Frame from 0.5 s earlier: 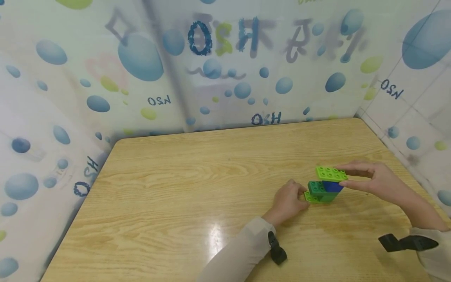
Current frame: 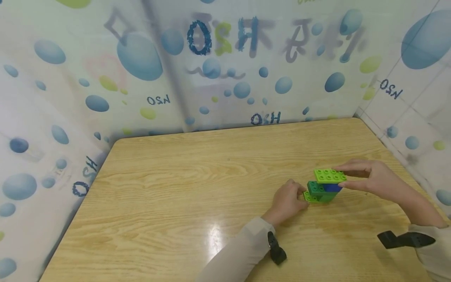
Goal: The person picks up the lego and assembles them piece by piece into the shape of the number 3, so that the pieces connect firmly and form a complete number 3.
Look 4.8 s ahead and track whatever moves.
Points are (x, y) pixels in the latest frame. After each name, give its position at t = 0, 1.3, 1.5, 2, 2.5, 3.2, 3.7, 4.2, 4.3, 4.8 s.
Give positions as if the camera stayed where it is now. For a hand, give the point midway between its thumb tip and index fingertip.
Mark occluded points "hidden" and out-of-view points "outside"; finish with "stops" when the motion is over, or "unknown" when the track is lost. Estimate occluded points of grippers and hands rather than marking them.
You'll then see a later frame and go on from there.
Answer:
lime green flat lego plate: (330, 175) (329, 176) (330, 176) (329, 176) (330, 176) (330, 176) (329, 175) (327, 170) (327, 169) (325, 166)
left hand: (304, 198) (304, 198) (304, 198) (303, 197) (305, 191) (310, 192) (310, 190) (309, 188) stops
right hand: (332, 176) (330, 177) (331, 177) (334, 177) (339, 188) (333, 193) (332, 192) (332, 188) (332, 187) (331, 184)

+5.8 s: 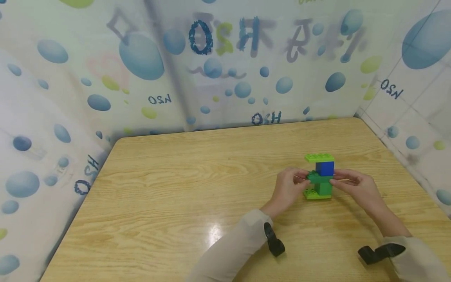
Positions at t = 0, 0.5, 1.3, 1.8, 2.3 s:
lime green flat lego plate: (320, 157) (316, 155) (308, 153) (305, 157) hidden
right hand: (328, 177) (326, 175) (321, 172) (319, 172) unknown

